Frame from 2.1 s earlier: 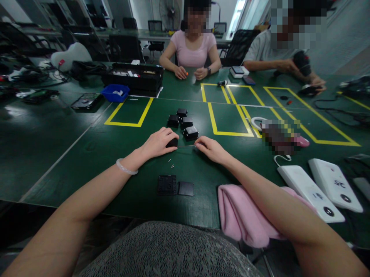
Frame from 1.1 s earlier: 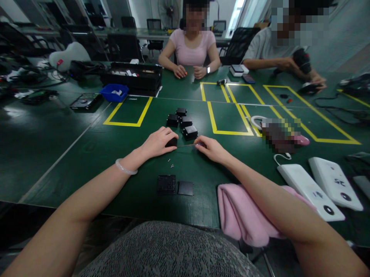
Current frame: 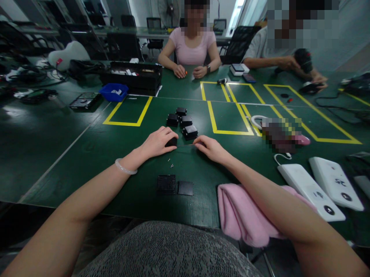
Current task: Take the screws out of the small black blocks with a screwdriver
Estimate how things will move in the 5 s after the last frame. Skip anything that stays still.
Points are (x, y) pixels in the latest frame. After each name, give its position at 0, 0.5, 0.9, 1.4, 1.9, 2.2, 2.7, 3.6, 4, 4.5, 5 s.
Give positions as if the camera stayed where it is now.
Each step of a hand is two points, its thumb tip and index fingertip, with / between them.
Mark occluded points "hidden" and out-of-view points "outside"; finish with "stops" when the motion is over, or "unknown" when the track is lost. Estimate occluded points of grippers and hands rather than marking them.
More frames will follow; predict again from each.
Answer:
right hand: (196, 144)/(193, 146) (196, 145)/(194, 146) (195, 145)/(195, 148) (194, 146)/(194, 147) (194, 147)/(193, 146) (193, 145)/(192, 148) (191, 144)/(191, 148) (189, 146)/(189, 149) stops

